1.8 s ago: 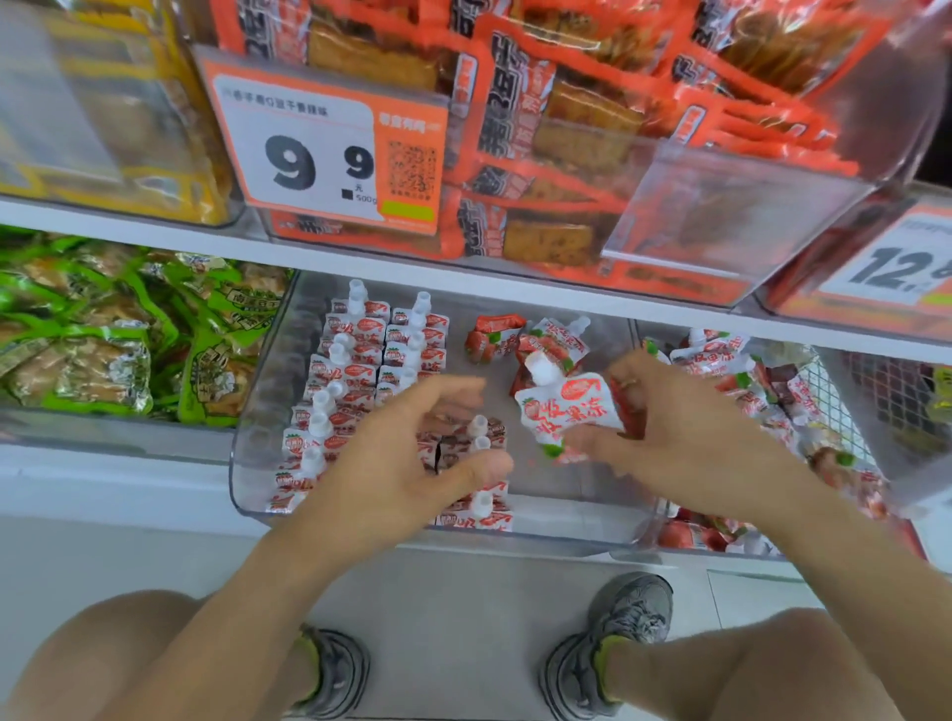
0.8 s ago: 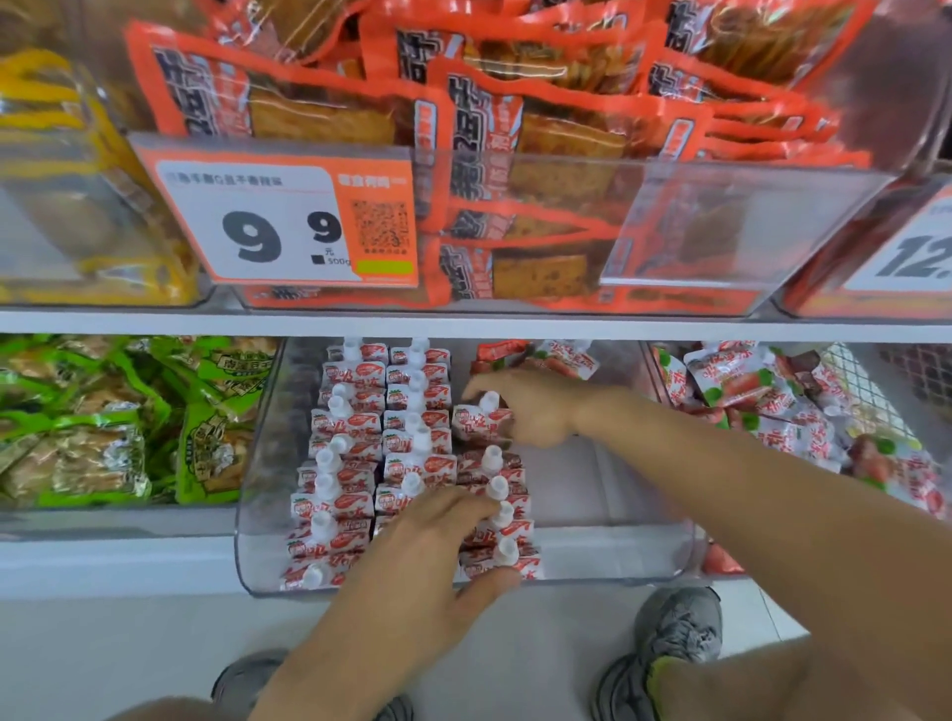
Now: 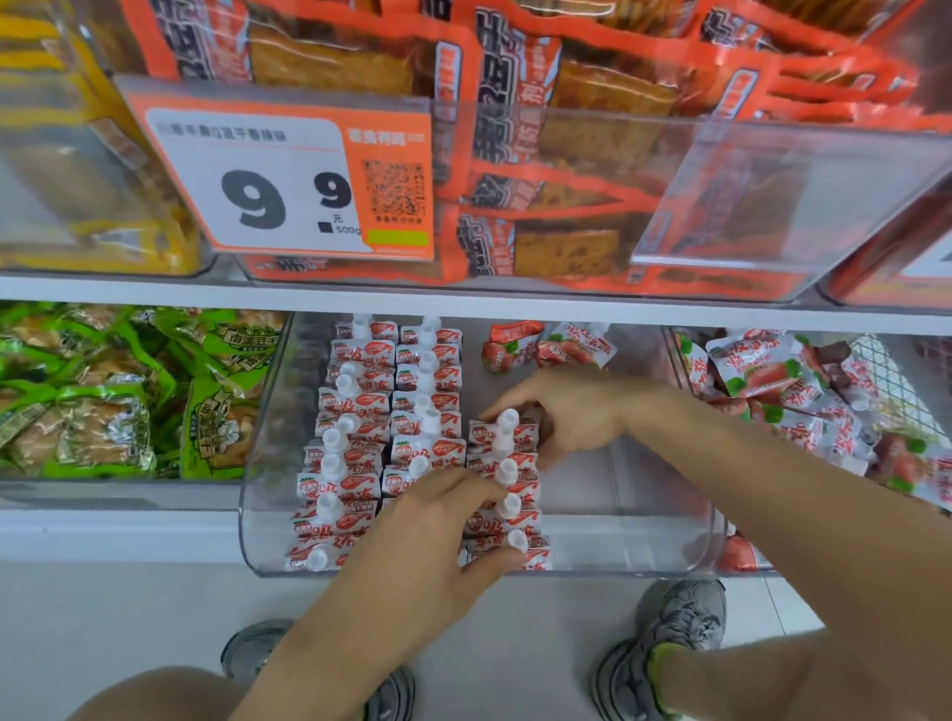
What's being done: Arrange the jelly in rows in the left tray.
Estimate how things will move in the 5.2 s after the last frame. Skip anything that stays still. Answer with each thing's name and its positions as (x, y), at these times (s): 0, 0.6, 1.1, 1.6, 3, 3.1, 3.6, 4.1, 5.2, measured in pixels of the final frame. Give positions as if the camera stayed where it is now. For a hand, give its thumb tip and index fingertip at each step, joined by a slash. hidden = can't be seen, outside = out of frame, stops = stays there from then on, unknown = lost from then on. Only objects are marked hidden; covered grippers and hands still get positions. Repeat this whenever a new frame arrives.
red and white jelly pouch: (577, 345) (577, 345) (569, 357) (557, 375) (492, 404) (495, 404) (508, 407) (505, 407) (494, 405)
red and white jelly pouch: (512, 343) (512, 343) (512, 343) (512, 343) (512, 343) (512, 343) (512, 343) (509, 342) (489, 386)
left hand: (527, 556)/(516, 497) (535, 460)/(519, 408) (515, 425)/(523, 424) (520, 431)/(525, 419) (466, 427)/(443, 369) (466, 400)/(446, 363) (533, 422)/(514, 383) (529, 421)/(520, 387) (481, 421)/(457, 366)
right hand: (535, 468)/(478, 429) (524, 461)/(488, 431) (598, 348)/(585, 346) (554, 405)/(586, 363) (534, 412)/(477, 399) (542, 405)/(478, 392) (551, 344)/(538, 329) (498, 344)/(501, 327) (483, 406)/(471, 399)

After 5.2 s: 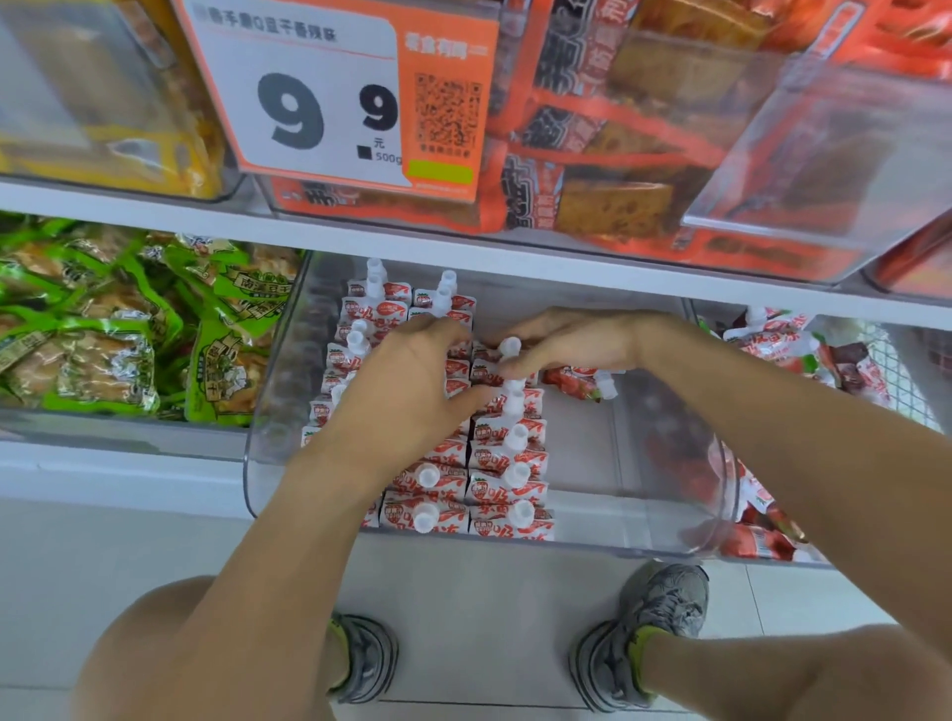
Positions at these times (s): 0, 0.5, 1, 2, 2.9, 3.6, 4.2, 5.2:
red and white jelly pouch: (503, 355) (521, 362) (520, 361) (523, 356) hidden hidden hidden (522, 355)
red and white jelly pouch: (614, 332) (614, 332) (564, 344) (526, 333) hidden hidden (514, 343) (507, 331)
red and white jelly pouch: (577, 384) (577, 384) (577, 384) (577, 384) (570, 368) (559, 348) (528, 306) (503, 297)
left hand: (494, 388)/(472, 332) (542, 413)/(530, 353) (543, 415)/(527, 355) (536, 347)/(523, 299) (556, 375)/(537, 338) (555, 341)/(557, 345) (539, 423)/(526, 367) (535, 414)/(527, 372)
right hand: (495, 374)/(483, 368) (569, 353)/(544, 318) (594, 335)/(588, 315) (537, 355)/(498, 339) (585, 405)/(565, 339) (537, 389)/(581, 313) (534, 313)/(531, 304) (507, 331)/(519, 332)

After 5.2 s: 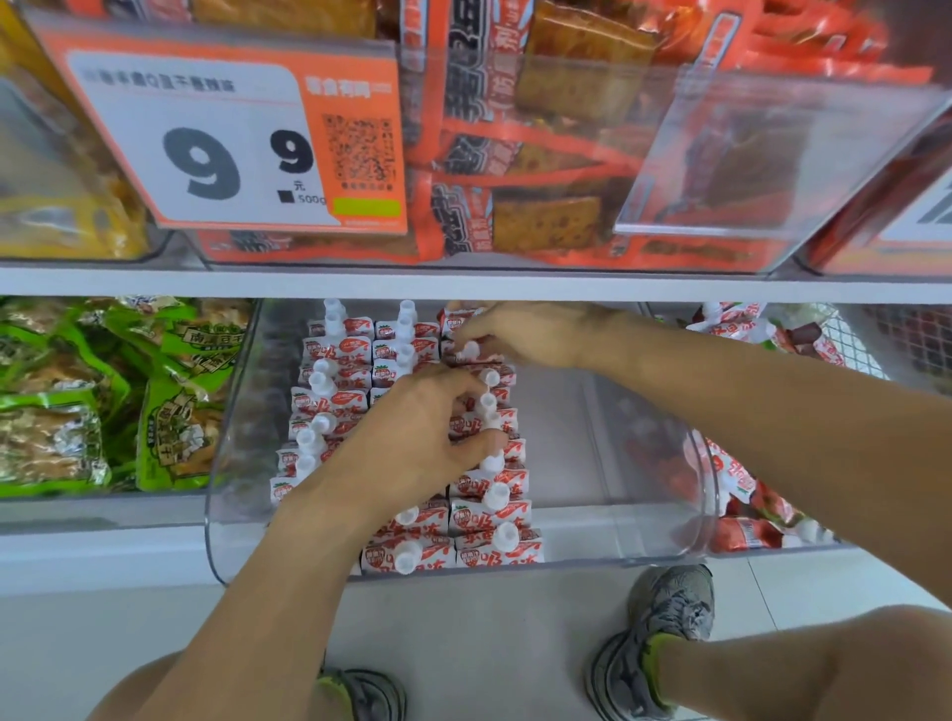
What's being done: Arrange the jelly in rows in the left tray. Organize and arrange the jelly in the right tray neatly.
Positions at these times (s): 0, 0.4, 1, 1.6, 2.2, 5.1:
red and white jelly pouch: (491, 375) (495, 379) (491, 372) (471, 369) stops
red and white jelly pouch: hidden hidden hidden hidden (845, 474) (899, 482)
red and white jelly pouch: hidden hidden hidden hidden (812, 552) (733, 515)
left hand: (509, 434)/(497, 392) (508, 431)/(493, 395) (501, 435)/(486, 383) (465, 467)/(438, 393) (825, 496)/(813, 458) (755, 528)/(750, 517)
right hand: (471, 353)/(486, 352) (476, 335)/(488, 333) (501, 377)/(510, 359) (469, 348)/(459, 368) (823, 497)/(805, 436) (868, 515)/(843, 457)

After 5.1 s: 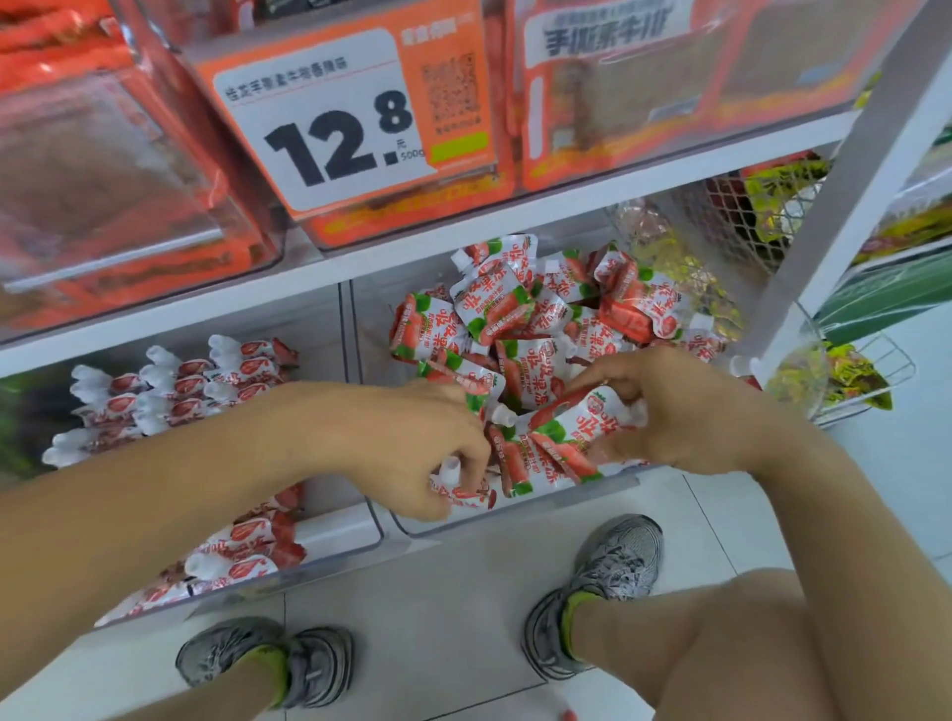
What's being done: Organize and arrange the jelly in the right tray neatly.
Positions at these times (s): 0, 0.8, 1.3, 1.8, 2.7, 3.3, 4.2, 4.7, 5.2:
red and white jelly pouch: (583, 419) (625, 438) (625, 438) (625, 438) (625, 438) (625, 438) (625, 438) (625, 438) hidden
red and white jelly pouch: (464, 485) (458, 503) (449, 499) (455, 509) stops
red and white jelly pouch: hidden (465, 464) (418, 467) (433, 475) (446, 477) stops
red and white jelly pouch: (530, 372) (530, 372) (530, 372) (530, 372) (495, 339) (496, 373) hidden hidden hidden
left hand: (452, 500)/(462, 487) (466, 452)/(475, 437) (439, 545)/(368, 440) (425, 528)/(359, 442) (407, 532)/(361, 446) (415, 510)/(365, 453) (413, 515)/(364, 450) (364, 452)/(340, 411) (472, 380)/(461, 350)
right hand: (581, 456)/(563, 398) (475, 500)/(498, 488) (465, 499)/(460, 471) (434, 477)/(431, 452) (471, 376)/(466, 320) (507, 394)/(489, 342) (470, 419)/(436, 417) (494, 377)/(489, 332) (506, 362)/(501, 338)

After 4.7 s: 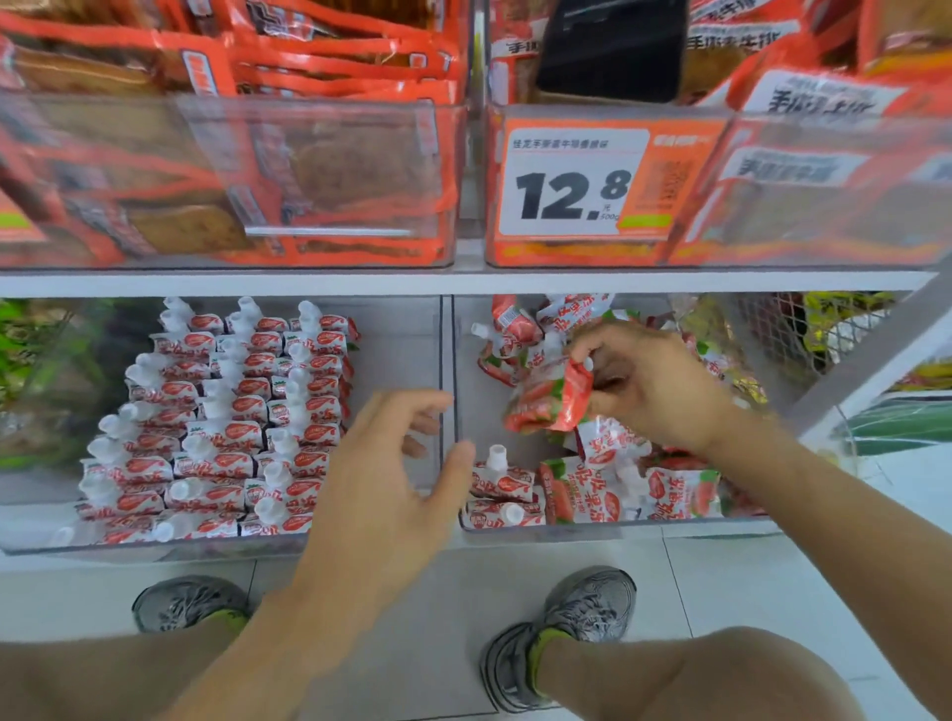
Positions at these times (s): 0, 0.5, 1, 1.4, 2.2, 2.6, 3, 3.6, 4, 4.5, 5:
red and white jelly pouch: (549, 397) (556, 385) (437, 386) (419, 410) (283, 445) (310, 448) (311, 455) (326, 440) (445, 377) (526, 396) (508, 391)
red and white jelly pouch: hidden hidden (550, 403) (551, 422) (345, 450) (368, 452) (368, 458) (394, 445) (501, 377) (554, 405) (533, 396)
red and white jelly pouch: hidden hidden hidden hidden (491, 431) (495, 435) (496, 440) (498, 459) (495, 460) (498, 450) (498, 450)
left hand: (470, 443)/(455, 402) (580, 406)/(565, 377) (464, 406)/(435, 365) (443, 400)/(426, 378) (350, 460)/(327, 421) (375, 468)/(355, 432) (377, 477)/(357, 435) (402, 462)/(373, 414) (505, 407)/(466, 338) (543, 436)/(531, 374) (496, 471)/(445, 370)
right hand: (567, 406)/(572, 367) (591, 397)/(601, 376) (541, 381)/(552, 364) (564, 357)/(559, 354) (531, 419)/(525, 411) (495, 434)/(494, 400) (498, 426)/(520, 432) (524, 477)/(486, 445) (501, 457)/(482, 408) (518, 430)/(530, 350) (512, 417)/(526, 365)

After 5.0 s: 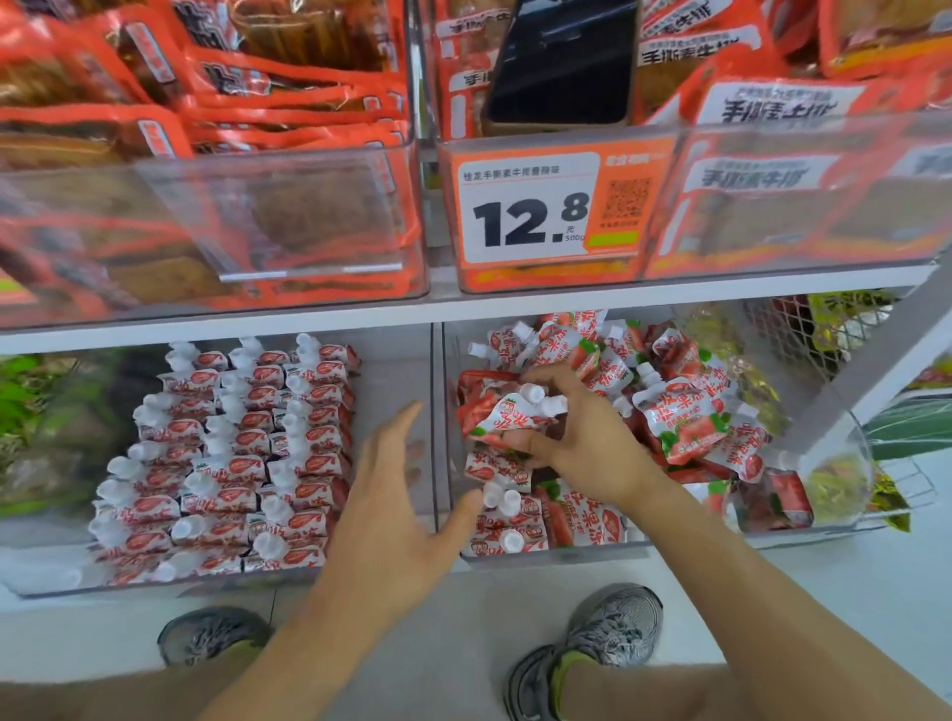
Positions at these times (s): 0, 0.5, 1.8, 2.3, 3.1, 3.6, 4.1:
red and white jelly pouch: (503, 412) (497, 409) (497, 409) (497, 409) (492, 415) (479, 425) (480, 424)
red and white jelly pouch: (521, 418) (495, 438) (490, 439) (488, 445) stops
left hand: (488, 497)/(432, 396) (481, 507)/(429, 412) (480, 510)/(431, 417) stops
right hand: (507, 438)/(519, 384) (489, 463)/(523, 439) (528, 434)/(515, 435) (513, 464)/(495, 429) (508, 417)/(508, 396) (510, 422)/(507, 418) (533, 375)/(516, 349)

